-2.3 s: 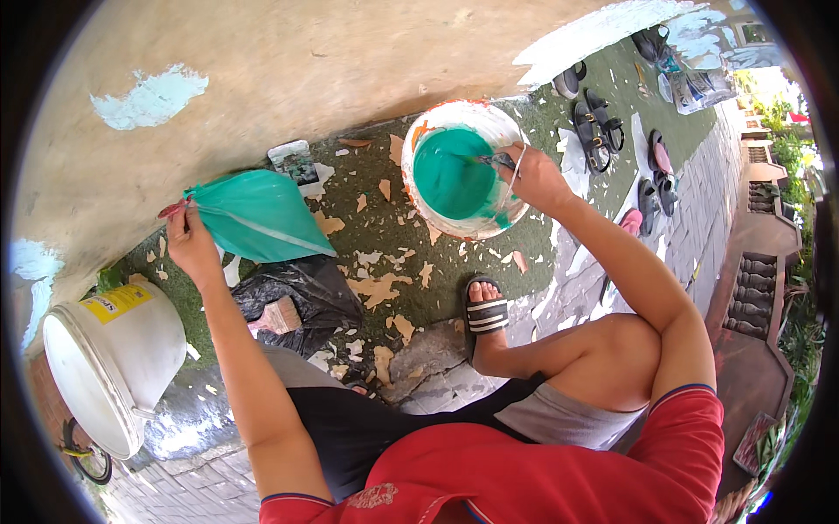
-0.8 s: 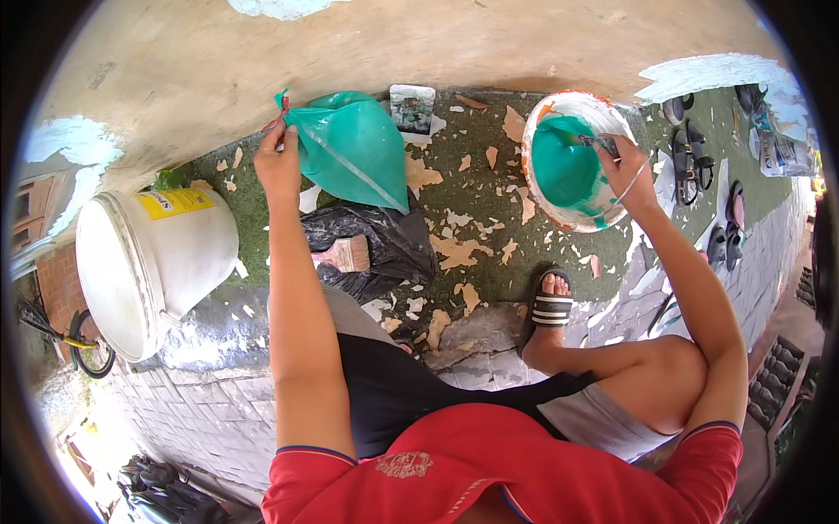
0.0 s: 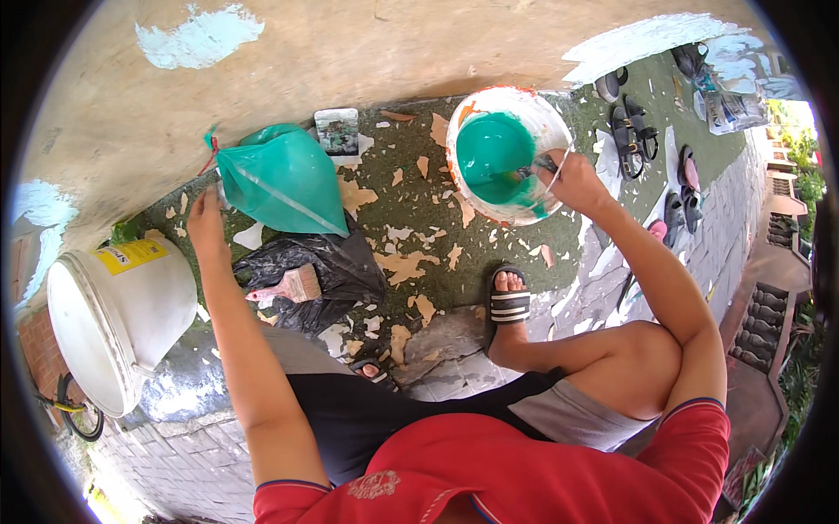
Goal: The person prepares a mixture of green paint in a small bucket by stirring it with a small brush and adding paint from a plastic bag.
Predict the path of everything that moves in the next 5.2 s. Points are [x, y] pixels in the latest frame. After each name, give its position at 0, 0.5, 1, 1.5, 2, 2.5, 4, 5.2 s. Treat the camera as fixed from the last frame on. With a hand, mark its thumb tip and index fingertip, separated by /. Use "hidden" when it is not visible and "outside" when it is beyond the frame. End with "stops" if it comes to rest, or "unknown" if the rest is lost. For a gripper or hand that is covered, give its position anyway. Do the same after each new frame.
black-handled paint scraper: [527, 172] [501, 154] [528, 137] [545, 134] [564, 134] [550, 137] [565, 136] hidden
pink-handled paintbrush: [290, 287] [290, 287] [290, 287] [290, 287] [290, 287] [290, 287] [406, 235] hidden
left hand: [211, 188]/[211, 188] [202, 196]/[206, 199] [220, 184]/[224, 187] [318, 171]/[319, 166] [589, 191]/[562, 155] [357, 215]/[348, 213] [391, 201]/[395, 188] unknown
right hand: [537, 171]/[547, 166] [516, 160]/[520, 152] [543, 129]/[555, 130] [561, 135]/[571, 127] [573, 141]/[576, 127] [566, 140]/[570, 130] [558, 138]/[566, 133] unknown

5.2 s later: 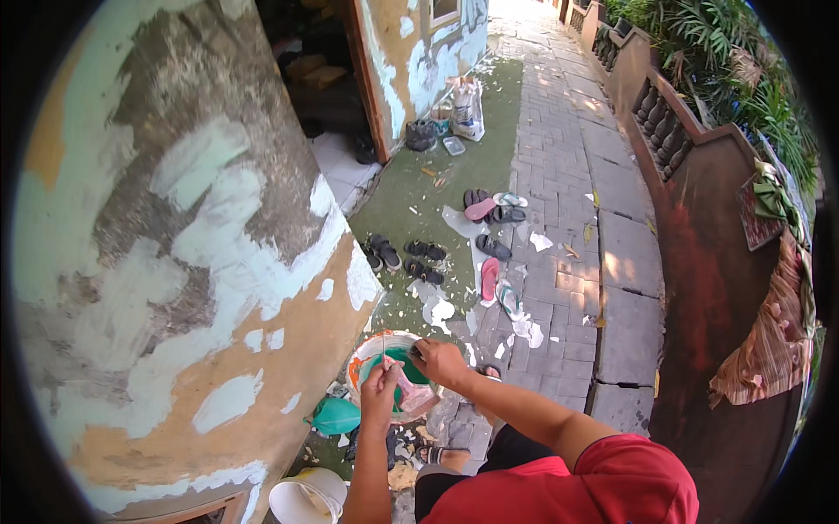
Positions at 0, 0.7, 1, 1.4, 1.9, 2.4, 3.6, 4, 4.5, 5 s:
small orange and white paint bucket: [393, 375] [567, 246] [608, 185] [614, 144] [607, 99] [583, 66] [493, 86] [508, 118] [533, 136] [529, 140]
black-handled paint scraper: [416, 354] [579, 233] [616, 175] [630, 138] [615, 95] [587, 61] [472, 40] [445, 78] [437, 108] [434, 110]
pink-handled paintbrush: [410, 392] [560, 259] [599, 193] [613, 157] [606, 108] [584, 73] [507, 86] [523, 110] [547, 127] [547, 128]
left hand: [394, 367]/[399, 364] [541, 225]/[541, 230] [587, 163]/[583, 166] [606, 135]/[604, 137] [603, 92]/[601, 96] [576, 61]/[573, 64] [501, 78]/[498, 81] [517, 92]/[517, 98] [539, 109]/[538, 116] [539, 108]/[538, 118]
right hand: [414, 357]/[420, 349] [554, 244]/[557, 236] [594, 189]/[595, 183] [616, 159]/[618, 157] [605, 113]/[607, 111] [580, 75]/[582, 75] [481, 42]/[480, 45] [453, 81]/[453, 84] [443, 112]/[444, 115] [439, 112]/[441, 114]

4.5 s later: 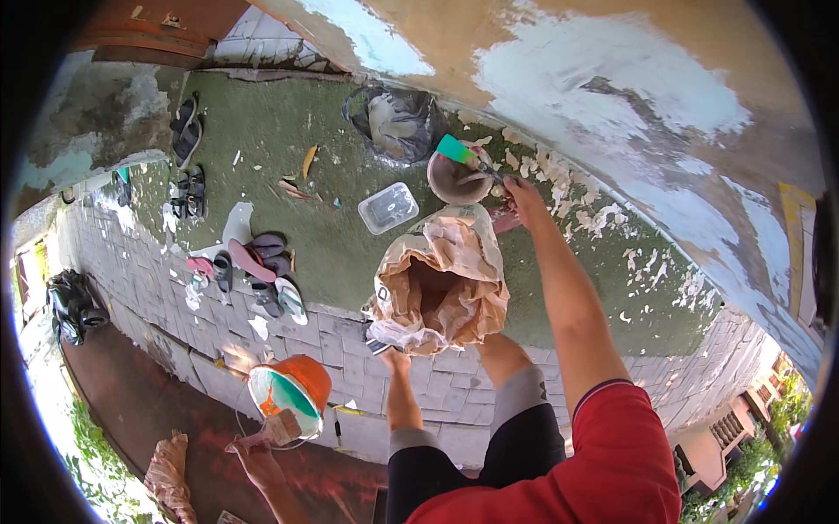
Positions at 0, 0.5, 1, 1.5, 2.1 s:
small orange and white paint bucket: [290, 396] [290, 384] [298, 369] [303, 366] [265, 490]
black-handled paint scraper: [477, 164] [473, 156] [474, 163] [479, 160] [433, 434]
pink-handled paintbrush: [273, 431] [278, 427] [285, 418] [290, 409] [280, 512]
left hand: [233, 444]/[239, 433] [240, 445]/[244, 431] [243, 435]/[246, 420] [248, 430]/[254, 417] [235, 517]/[241, 501]
right hand: [503, 180]/[501, 182] [504, 169]/[503, 173] [506, 173]/[506, 171] [508, 171]/[506, 174] [351, 517]/[328, 496]

